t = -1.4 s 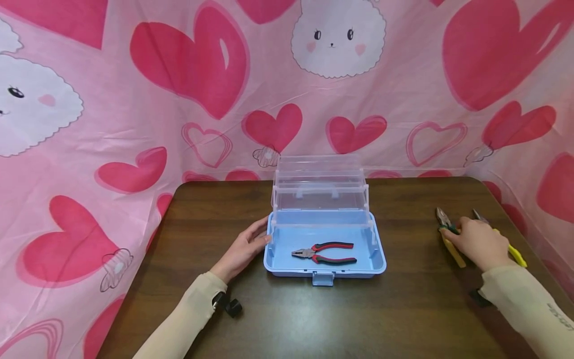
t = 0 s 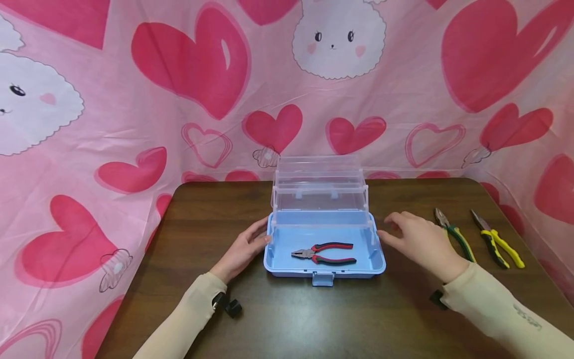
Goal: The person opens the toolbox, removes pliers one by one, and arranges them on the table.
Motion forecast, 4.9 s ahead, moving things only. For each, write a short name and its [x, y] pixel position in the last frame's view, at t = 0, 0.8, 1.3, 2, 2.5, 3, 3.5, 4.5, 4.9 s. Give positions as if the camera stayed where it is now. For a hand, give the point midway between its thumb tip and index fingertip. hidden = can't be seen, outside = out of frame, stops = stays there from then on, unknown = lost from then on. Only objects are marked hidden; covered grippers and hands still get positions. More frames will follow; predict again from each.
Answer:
red and black pliers: [319, 253] [319, 253] [319, 253] [319, 254] [319, 254] [319, 253] [319, 255] [326, 251] [336, 248]
right hand: [384, 232] [359, 245] [341, 255] [330, 261] [327, 260] [327, 260] [325, 262] [333, 260] [344, 256]

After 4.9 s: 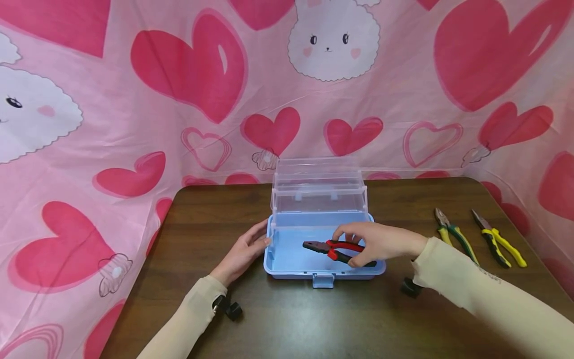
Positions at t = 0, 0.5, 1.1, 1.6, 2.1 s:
red and black pliers: [335, 250] [368, 233] [405, 226] [408, 230] hidden
right hand: [343, 257] [374, 241] [412, 234] [417, 240] unknown

